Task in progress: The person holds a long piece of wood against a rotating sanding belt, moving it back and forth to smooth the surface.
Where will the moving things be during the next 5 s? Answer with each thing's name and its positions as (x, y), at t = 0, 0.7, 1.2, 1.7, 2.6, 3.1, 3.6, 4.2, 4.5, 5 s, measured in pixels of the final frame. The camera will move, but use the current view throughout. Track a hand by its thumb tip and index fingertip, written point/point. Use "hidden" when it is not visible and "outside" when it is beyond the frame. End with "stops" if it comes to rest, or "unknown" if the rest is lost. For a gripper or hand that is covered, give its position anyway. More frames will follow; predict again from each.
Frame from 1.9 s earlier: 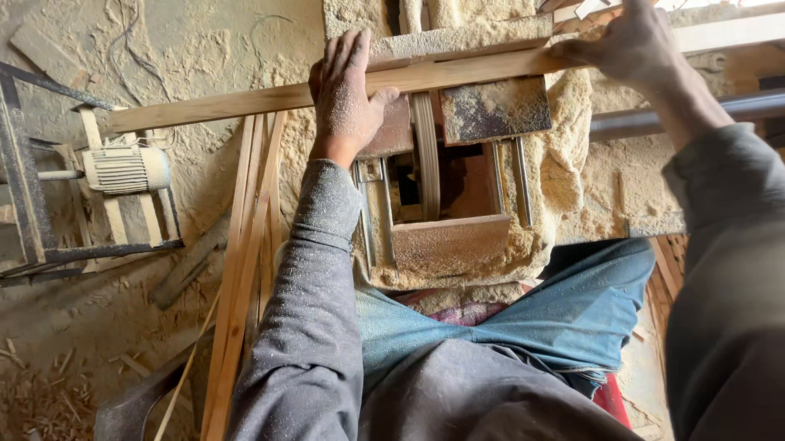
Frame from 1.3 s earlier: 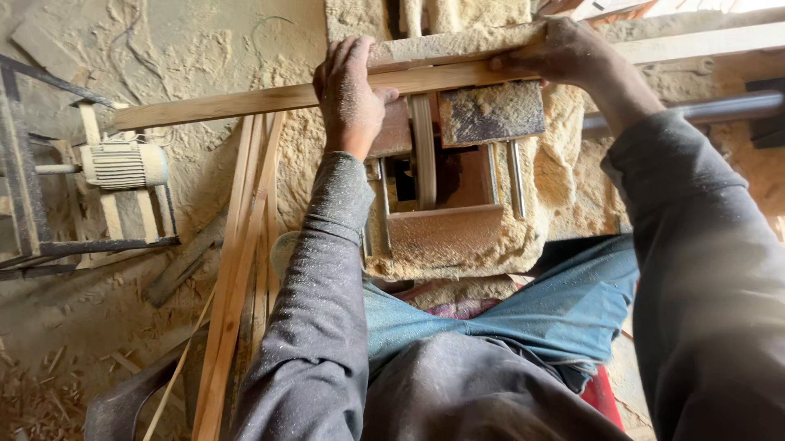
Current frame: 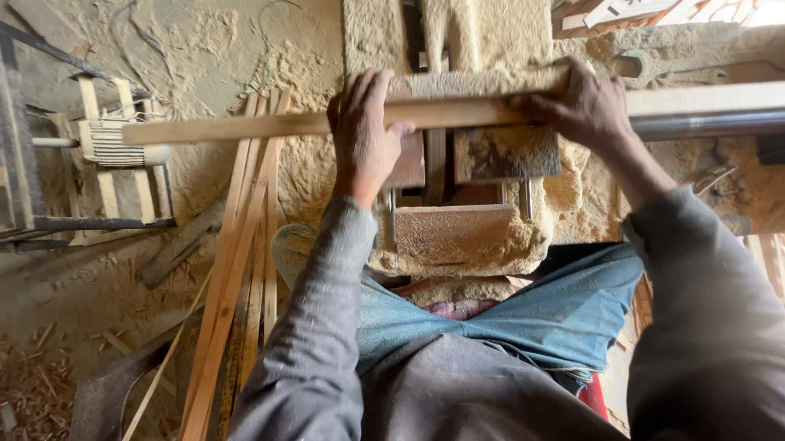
long pale wooden strip: (466, 113) (498, 64) (494, 89) (497, 109) (491, 72) (509, 66) (505, 86) (503, 127) (502, 151) (510, 64)
sawdust-covered sliding carriage with fence: (466, 135) (464, 90) (467, 113) (467, 133) (464, 96) (464, 93) (465, 111) (466, 149) (466, 172) (463, 89)
left hand: (408, 122)/(390, 76) (410, 79)/(388, 20) (408, 103)/(389, 48) (409, 122)/(388, 69) (413, 84)/(384, 25) (410, 83)/(391, 17) (404, 100)/(384, 44) (400, 133)/(387, 87) (408, 165)/(392, 115) (411, 82)/(384, 18)
right hand: (523, 95)/(551, 74) (556, 54)/(578, 7) (512, 82)/(549, 70) (512, 98)/(562, 91) (514, 64)/(558, 3) (548, 58)/(593, 7) (512, 80)/(549, 71) (514, 116)/(547, 92) (520, 138)/(546, 102) (525, 58)/outside

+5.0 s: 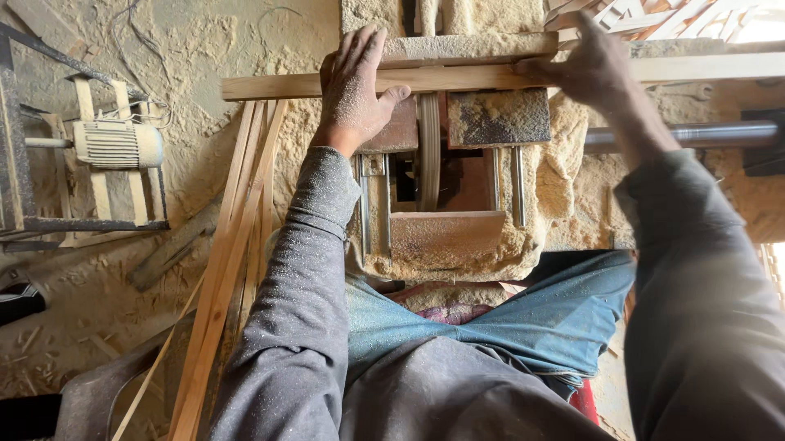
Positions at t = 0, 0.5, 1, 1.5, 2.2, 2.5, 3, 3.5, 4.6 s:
long pale wooden strip: (505, 76) (508, 79) (500, 105) (501, 116) (503, 125) (501, 76) (507, 75) (546, 97) (547, 123)
sawdust-covered sliding carriage with fence: (459, 99) (458, 103) (458, 127) (458, 137) (460, 148) (456, 100) (458, 98) (457, 120) (457, 147)
left hand: (408, 91)/(383, 28) (398, 92)/(381, 33) (397, 115)/(384, 64) (398, 126)/(382, 74) (399, 132)/(390, 91) (413, 90)/(381, 26) (402, 87)/(383, 30) (397, 108)/(380, 55) (402, 140)/(387, 87)
right hand: (520, 70)/(570, 14) (507, 71)/(541, 69) (506, 92)/(517, 91) (510, 110)/(551, 96) (515, 113)/(545, 84) (511, 68)/(545, 33) (517, 71)/(542, 61) (505, 83)/(544, 82) (517, 112)/(540, 78)

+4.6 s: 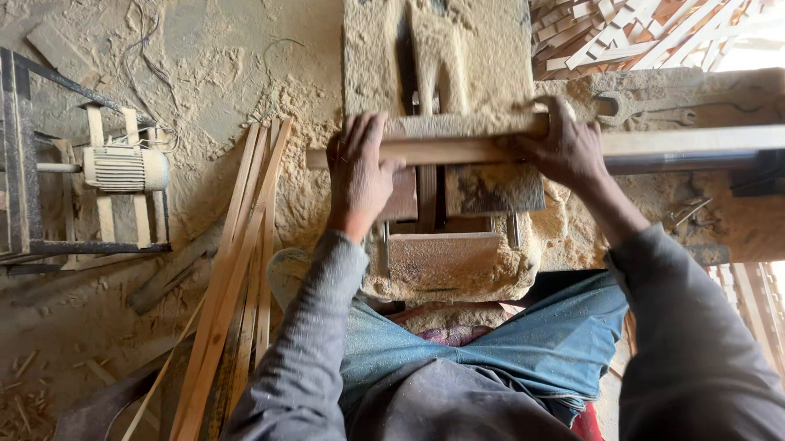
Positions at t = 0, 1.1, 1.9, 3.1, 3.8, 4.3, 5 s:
long pale wooden strip: (540, 147) (617, 115) (618, 146) (570, 98) (610, 97) (616, 120) (621, 149)
sawdust-covered sliding carriage with fence: (455, 170) (455, 141) (454, 170) (451, 123) (454, 123) (456, 145) (456, 171)
left hand: (402, 164)/(388, 115) (401, 132)/(382, 84) (403, 158)/(386, 118) (403, 117)/(379, 61) (413, 102)/(386, 68) (415, 127)/(381, 98) (415, 150)/(379, 116)
right hand: (512, 137)/(532, 105) (501, 113)/(528, 119) (510, 137)/(539, 124) (545, 97)/(595, 38) (501, 89)/(538, 88) (503, 113)/(541, 109) (508, 140)/(545, 123)

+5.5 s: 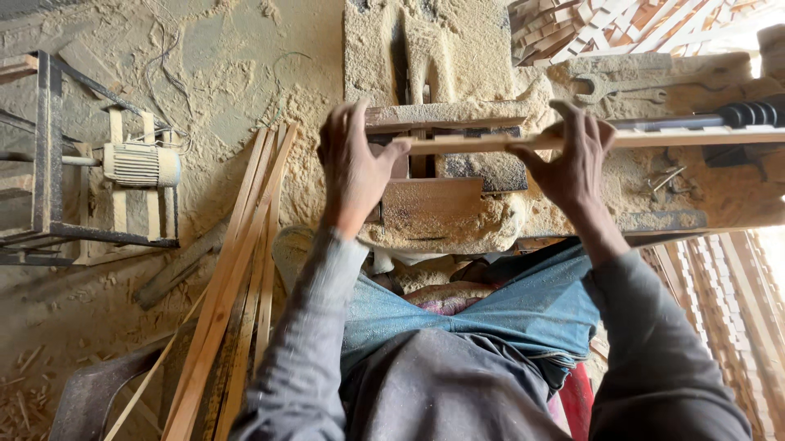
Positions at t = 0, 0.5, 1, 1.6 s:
long pale wooden strip: (619, 140) (627, 187) (686, 213) outside
left hand: (410, 138)/(369, 99) (413, 217)/(415, 200) (432, 316)/(436, 301) (583, 190)/(538, 151)
right hand: (514, 142)/(551, 99) (531, 211)/(607, 190) (675, 234)/(628, 224) (666, 190)/(695, 163)

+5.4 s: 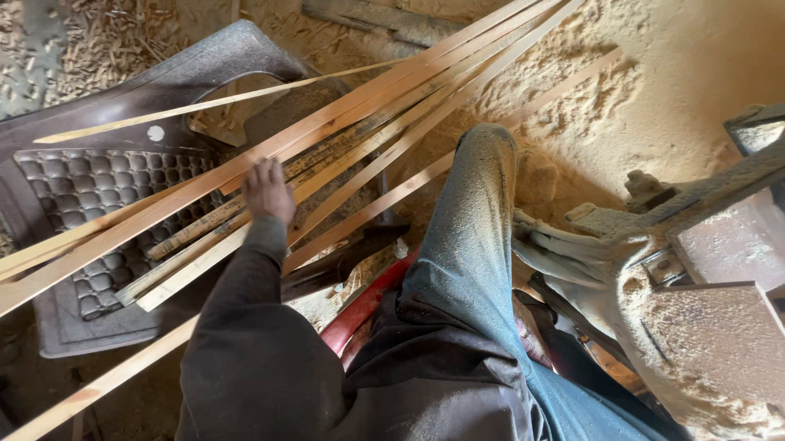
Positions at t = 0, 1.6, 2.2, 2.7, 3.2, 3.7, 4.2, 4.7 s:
long knotted wooden strip: hidden (415, 95) (404, 117) (399, 84) (445, 89) (455, 96) (456, 77) (469, 99)
left hand: (291, 182)/(277, 162) (288, 181)/(281, 169) (317, 184)/(307, 188) (327, 146)/(318, 141) (393, 166)/(397, 171) (411, 191)/(414, 193) (378, 186)/(378, 158) (369, 214)/(365, 180)

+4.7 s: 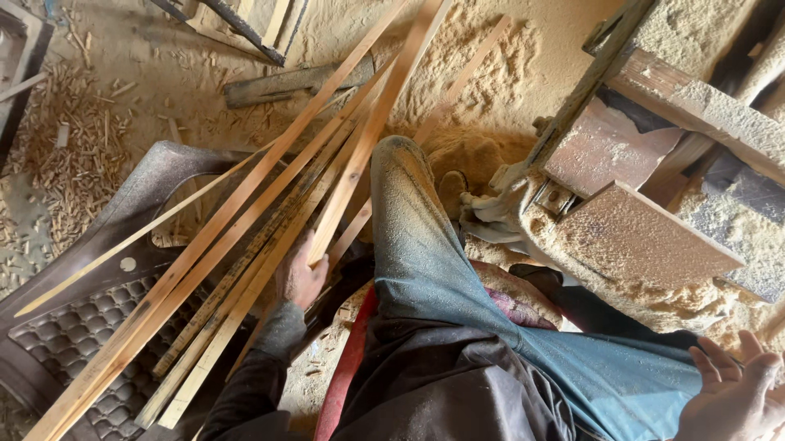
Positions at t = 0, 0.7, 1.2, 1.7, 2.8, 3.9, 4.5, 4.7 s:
long knotted wooden strip: (375, 123) (667, 205) (636, 294) (676, 252) outside outside outside outside
sawdust-covered sliding carriage with fence: (699, 159) (699, 159) (699, 159) (699, 159) (699, 159) (730, 112) (738, 79) (738, 81)
left hand: (326, 258)/(310, 231) (388, 191)/(391, 192) (439, 139)/(449, 142) (553, 264)/(593, 220) outside (563, 13)/outside outside outside
right hand: (781, 359)/(749, 344) outside unknown

